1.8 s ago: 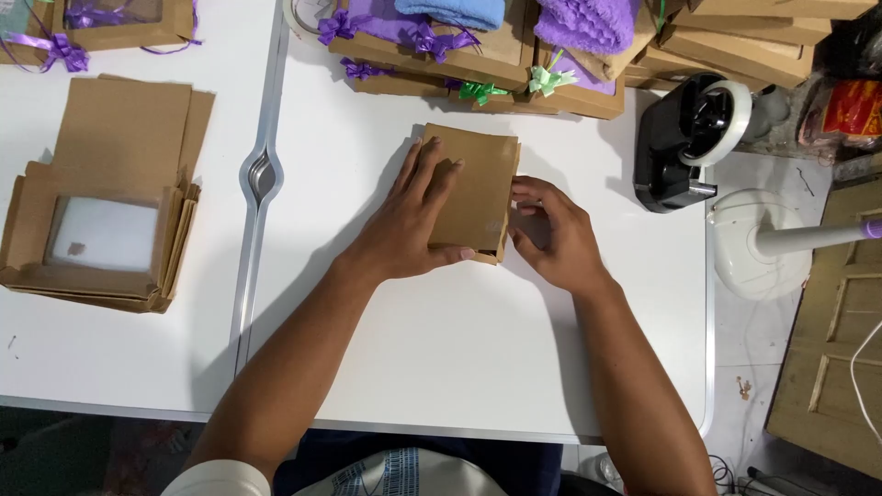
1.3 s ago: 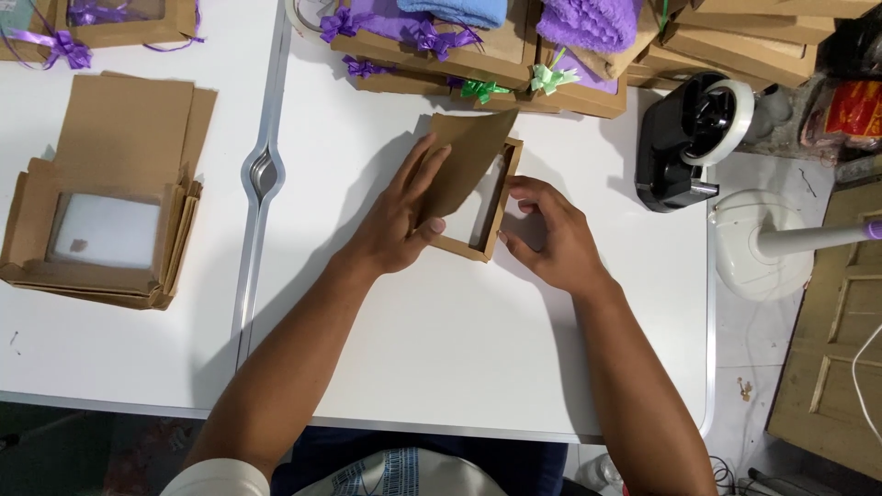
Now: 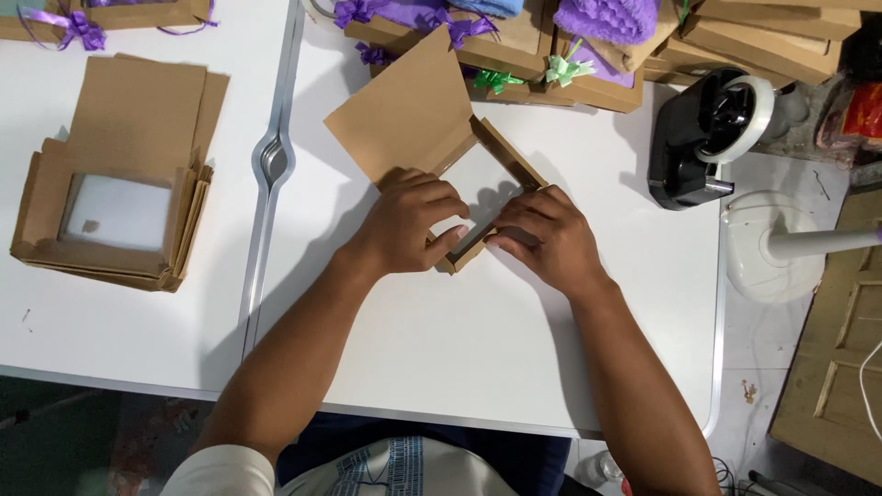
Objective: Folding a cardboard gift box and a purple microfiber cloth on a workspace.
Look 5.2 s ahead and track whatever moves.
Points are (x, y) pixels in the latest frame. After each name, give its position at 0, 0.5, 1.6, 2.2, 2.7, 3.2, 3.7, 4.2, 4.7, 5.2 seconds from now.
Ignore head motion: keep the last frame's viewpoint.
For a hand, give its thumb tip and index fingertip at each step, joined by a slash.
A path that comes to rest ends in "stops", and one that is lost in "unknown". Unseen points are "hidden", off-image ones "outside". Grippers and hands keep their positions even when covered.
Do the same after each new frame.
brown cardboard gift box: (458, 183) (458, 181) (456, 180) (454, 179) (453, 179) (453, 183) (450, 189) (448, 202) (449, 207) (457, 199)
left hand: (463, 230)/(466, 221) (480, 221)/(474, 221) (485, 259)/(499, 224) (483, 256)/(501, 222) (483, 257)/(498, 226) (476, 263)/(492, 233) (400, 156)/(342, 119) (378, 156)/(389, 157) (380, 147)/(390, 175) (398, 152)/(408, 175)
right hand: (487, 236)/(494, 223) (487, 235)/(495, 222) (526, 205)/(545, 180) (524, 203)/(540, 177) (524, 204)/(538, 179) (522, 219)/(529, 191) (516, 228)/(526, 200) (511, 250)/(519, 215) (512, 257)/(516, 215) (500, 250)/(512, 209)

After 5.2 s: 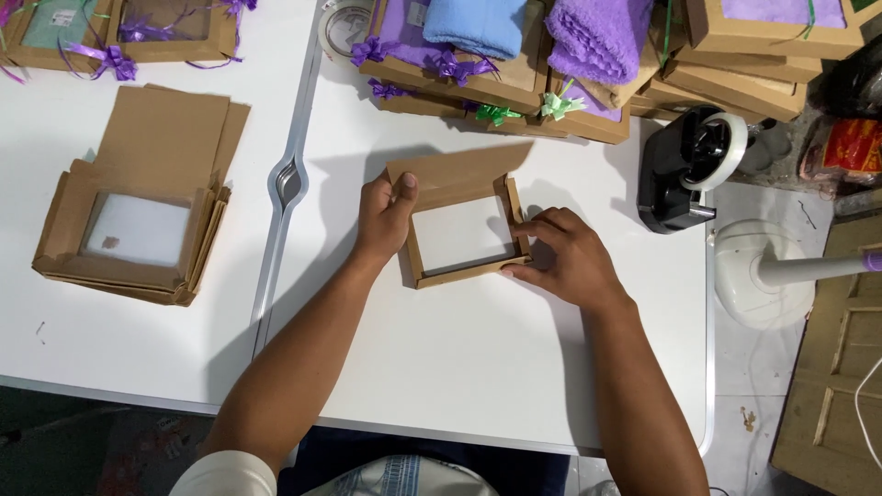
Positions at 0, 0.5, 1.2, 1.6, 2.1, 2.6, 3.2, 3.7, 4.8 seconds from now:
brown cardboard gift box: (460, 220) (462, 219) (472, 220) (473, 218) (478, 211) (492, 195) (499, 180) (499, 177) (496, 197)
left hand: (406, 176)/(414, 198) (408, 175)/(413, 193) (378, 198)/(445, 201) (446, 209)/(448, 204) (471, 248)/(470, 214) (482, 246)/(467, 192) (467, 222)/(469, 201) (466, 219)/(464, 193) (431, 187)/(431, 188)
right hand: (500, 269)/(511, 230) (505, 263)/(515, 224) (515, 259)/(554, 187) (517, 248)/(526, 214) (524, 239)/(532, 210) (539, 228)/(549, 205) (542, 231)/(548, 209) (536, 227)/(545, 204) (558, 221)/(556, 201)

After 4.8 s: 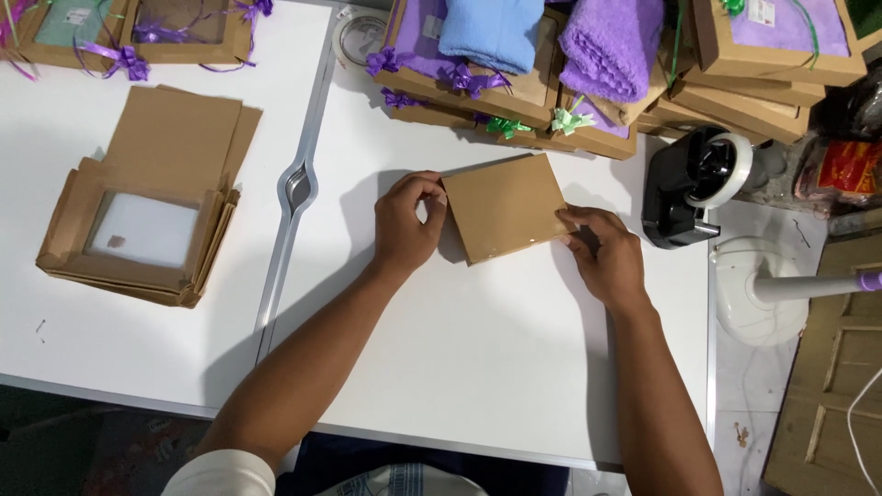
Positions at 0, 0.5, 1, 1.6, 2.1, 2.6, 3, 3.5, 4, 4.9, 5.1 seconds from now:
brown cardboard gift box: (504, 208) (514, 216) (517, 220) (518, 223) (516, 215) stops
left hand: (441, 196)/(441, 198) (451, 205)/(456, 198) (452, 213)/(461, 202) (460, 221)/(469, 204) (452, 206)/(458, 195) (455, 209)/(445, 191) (456, 210)/(444, 196) (454, 211)/(444, 204) (449, 207)/(441, 204) (442, 196)/(447, 197) (437, 200)/(449, 199)

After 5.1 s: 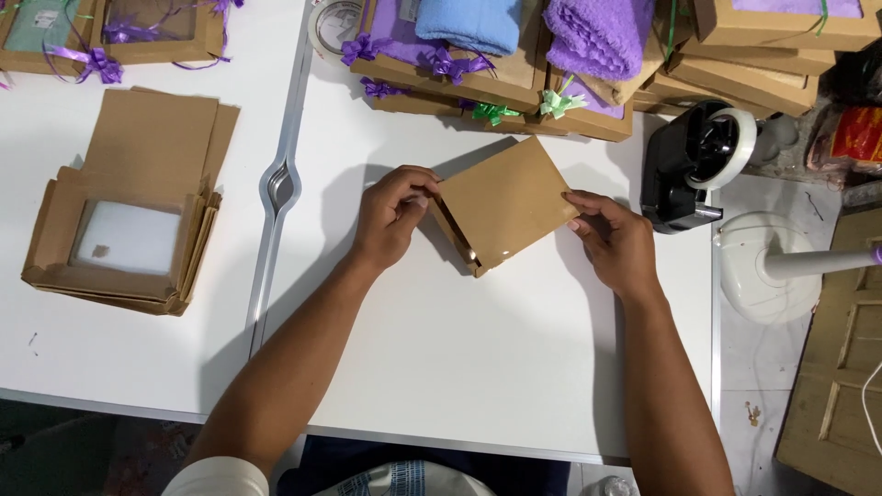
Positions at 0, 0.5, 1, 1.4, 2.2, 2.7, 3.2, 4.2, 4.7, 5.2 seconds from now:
left hand: (423, 193)/(435, 192) (428, 204)/(437, 187) (436, 203)/(440, 195) (436, 202)/(439, 200) (453, 208)/(450, 186) (467, 239)/(477, 191) (467, 231)/(474, 195) stops
right hand: (571, 220)/(568, 199) (568, 219)/(569, 193) (566, 215)/(571, 202) (565, 218)/(571, 203) (556, 221)/(572, 212) (545, 233)/(566, 226) (773, 203)/(755, 200) (722, 207)/(706, 204) (707, 206)/(696, 213) (688, 214)/(682, 221)

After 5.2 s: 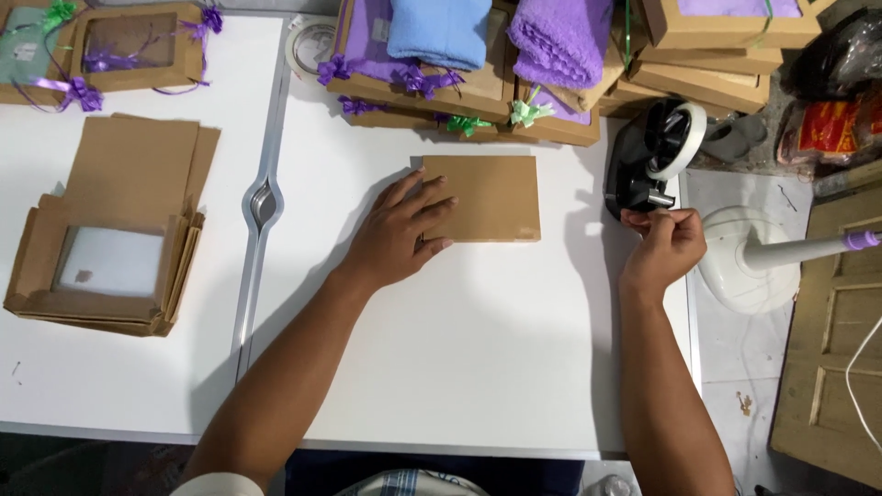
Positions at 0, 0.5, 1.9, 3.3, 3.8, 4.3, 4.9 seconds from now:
strip of clear tape: (661, 208) (657, 206) (547, 208) (458, 237) stops
left hand: (448, 241)/(459, 206) (447, 241)/(456, 205) (453, 244)/(456, 210) (432, 221)/(446, 212) (433, 223)/(445, 219) (436, 225)/(438, 227) (451, 231)/(439, 224)
right hand: (657, 211)/(653, 218) (656, 209)/(649, 218) (553, 211)/(550, 209) (479, 242)/(472, 236) (463, 249)/(476, 237) (462, 247)/(482, 255) (462, 242)/(480, 248)

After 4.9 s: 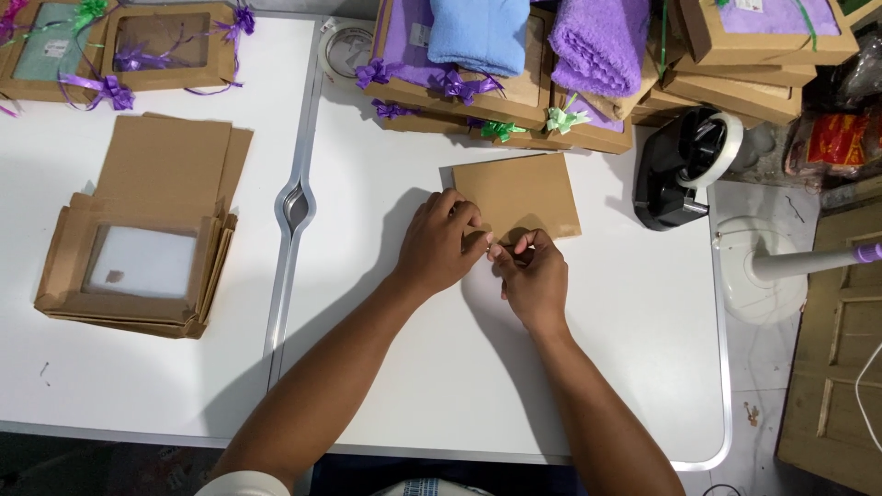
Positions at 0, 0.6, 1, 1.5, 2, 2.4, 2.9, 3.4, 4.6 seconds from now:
left hand: (483, 236)/(473, 229) (484, 236)/(472, 230) (481, 235)/(473, 231) (476, 229)/(472, 229) (481, 236)/(477, 233) (463, 230)/(471, 240) (465, 230)/(468, 251) stops
right hand: (495, 248)/(513, 254) (494, 253)/(503, 260) (493, 254)/(504, 258) (499, 247)/(493, 251) (496, 250)/(494, 256) (723, 218)/(724, 210) (713, 200)/(695, 189) (712, 215)/(701, 212) (685, 218)/(685, 223)

